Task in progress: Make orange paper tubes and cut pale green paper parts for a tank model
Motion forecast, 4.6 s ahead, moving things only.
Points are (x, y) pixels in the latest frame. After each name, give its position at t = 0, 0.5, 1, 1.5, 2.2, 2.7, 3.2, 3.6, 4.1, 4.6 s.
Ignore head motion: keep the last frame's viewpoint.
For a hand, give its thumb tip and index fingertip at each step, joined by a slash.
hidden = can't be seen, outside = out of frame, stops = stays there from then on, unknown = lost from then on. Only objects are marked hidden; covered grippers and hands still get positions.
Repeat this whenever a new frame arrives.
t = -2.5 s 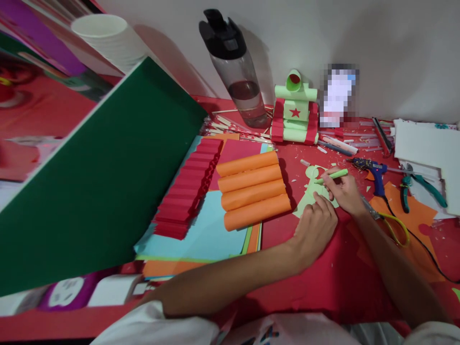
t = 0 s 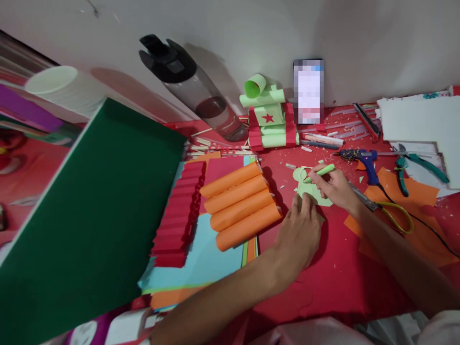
green pen: (321, 172) (321, 173) (319, 175) (320, 175) (322, 175) (323, 174) (325, 173) (327, 171) (330, 168) (331, 169)
pale green paper circle: (300, 174) (300, 174) (300, 174) (300, 174) (300, 174) (300, 174) (300, 174) (300, 174) (301, 174) (285, 183)
left hand: (312, 222)/(312, 215) (312, 221)/(315, 206) (315, 214)/(312, 200) (314, 213)/(313, 200) (313, 212)/(313, 201) (314, 211)/(313, 201) (314, 213)/(313, 201) (307, 208)/(307, 198) (298, 192)/(302, 190) (279, 170)/(280, 167)
right hand: (309, 174)/(309, 179) (309, 174)/(309, 179) (307, 176)/(308, 181) (308, 176)/(309, 182) (311, 175)/(314, 183) (313, 175)/(316, 183) (313, 174)/(318, 183) (314, 170)/(316, 177) (319, 166)/(318, 173) (321, 166)/(317, 172)

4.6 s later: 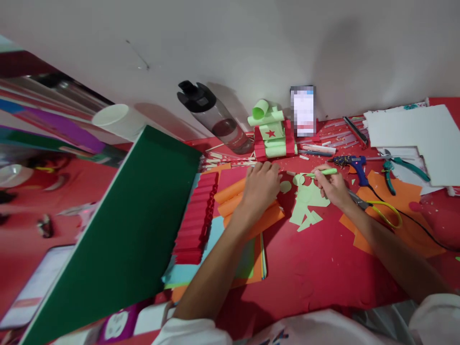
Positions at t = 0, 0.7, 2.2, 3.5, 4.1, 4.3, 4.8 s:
green pen: (323, 172) (318, 174) (319, 175) (308, 173) (286, 168) (284, 169) hidden
pale green paper sheet with round holes: (312, 195) (312, 195) (312, 195) (312, 195) (312, 195) (313, 193) (307, 169)
left hand: (279, 176)/(280, 173) (289, 179)/(292, 179) (290, 180)/(295, 181) (296, 176)/(299, 180) (297, 185)/(299, 176) (303, 193)/(308, 179) (293, 174)/(293, 158)
right hand: (315, 170)/(313, 176) (314, 172)/(314, 174) (313, 175)/(312, 176) (313, 175)/(312, 169) (316, 174)/(316, 171) (316, 175)/(315, 173) (347, 185)/(346, 183)

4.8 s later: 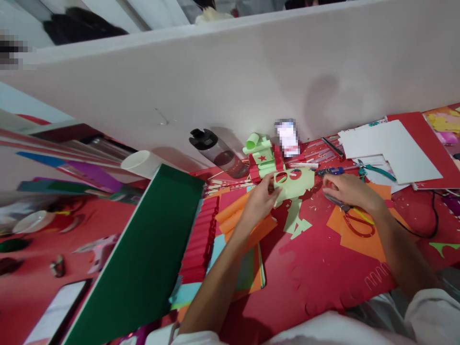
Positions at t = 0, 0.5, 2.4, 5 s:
pale green paper sheet with round holes: (295, 183) (295, 162) hidden (260, 144)
scissors with red and yellow handles: (348, 212) (350, 211) (279, 174) (284, 171)
left hand: (281, 188)/(280, 175) (289, 175)/(278, 171) unknown
right hand: (327, 191)/(326, 190) (354, 213)/(344, 205) (287, 176)/(286, 170) (290, 177)/(290, 170)

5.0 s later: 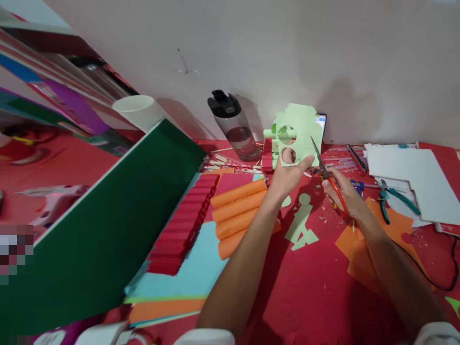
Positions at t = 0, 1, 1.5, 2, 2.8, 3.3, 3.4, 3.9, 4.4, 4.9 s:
pale green paper sheet with round holes: (298, 134) (307, 132) (308, 132) (310, 133) (316, 124) (323, 130) (323, 130) (326, 133) (328, 136) (326, 137)
left hand: (312, 155)/(297, 157) (318, 155)/(309, 155) (316, 156)/(310, 158) (317, 158)/(308, 163) (323, 149)/(318, 166) (320, 154)/(318, 169) (319, 154)/(317, 169) (318, 158)/(317, 170) (319, 160)/(315, 170) (317, 156)/(315, 171)

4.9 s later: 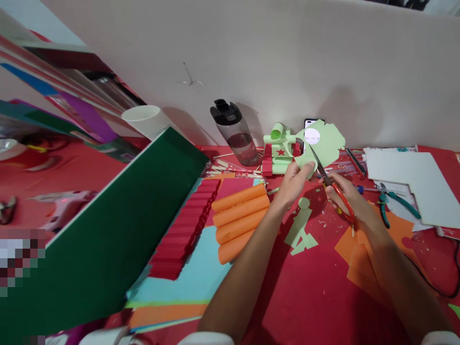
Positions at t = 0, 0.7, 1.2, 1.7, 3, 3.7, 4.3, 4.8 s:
pale green paper sheet with round holes: (323, 143) (329, 146) (329, 145) (333, 148) (332, 163) (331, 157) stops
left hand: (315, 161)/(313, 176) (315, 164)/(310, 179) (316, 161)/(311, 172) (316, 156)/(309, 170) (317, 166)/(309, 174) (316, 160)/(310, 167) (318, 155)/(315, 173) (321, 159)/(313, 178)
right hand: (321, 186)/(316, 179) (320, 186)/(318, 184) (318, 188)/(317, 181) (317, 187)/(317, 183) (324, 188)/(320, 189) (326, 183)/(323, 185) (318, 187)/(318, 187) (319, 189)/(321, 188)

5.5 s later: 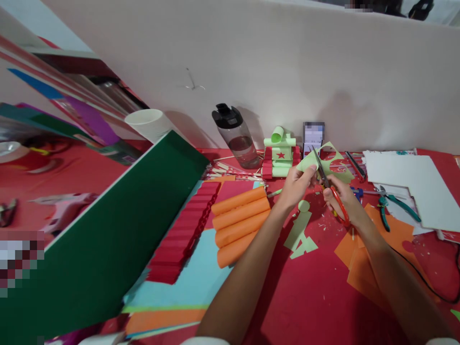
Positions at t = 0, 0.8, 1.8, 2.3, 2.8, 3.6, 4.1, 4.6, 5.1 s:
pale green paper sheet with round holes: (333, 165) (324, 190) stops
scissors with red and yellow handles: (328, 187) (330, 188) (331, 186) (329, 188) (329, 187) (331, 188) (335, 218) (327, 252) (327, 252)
small pale green paper cutout: hidden (307, 165) (310, 162) (310, 163) (310, 163) (309, 166) (265, 149) (277, 157) (277, 158)
left hand: (319, 163)/(313, 182) (318, 167)/(310, 186) (322, 163)/(315, 176) (320, 163)/(312, 180) (320, 164)/(313, 182) (318, 168)/(310, 184) (279, 154)/(269, 170) (289, 157)/(279, 178) (285, 159)/(278, 175)
right hand: (318, 189)/(321, 191) (322, 190)/(321, 189) (323, 188)/(319, 186) (320, 190)/(314, 183) (319, 189)/(316, 183) (323, 189)/(321, 190) (316, 224)/(322, 215) (330, 206)/(330, 196) (334, 177)/(331, 171)

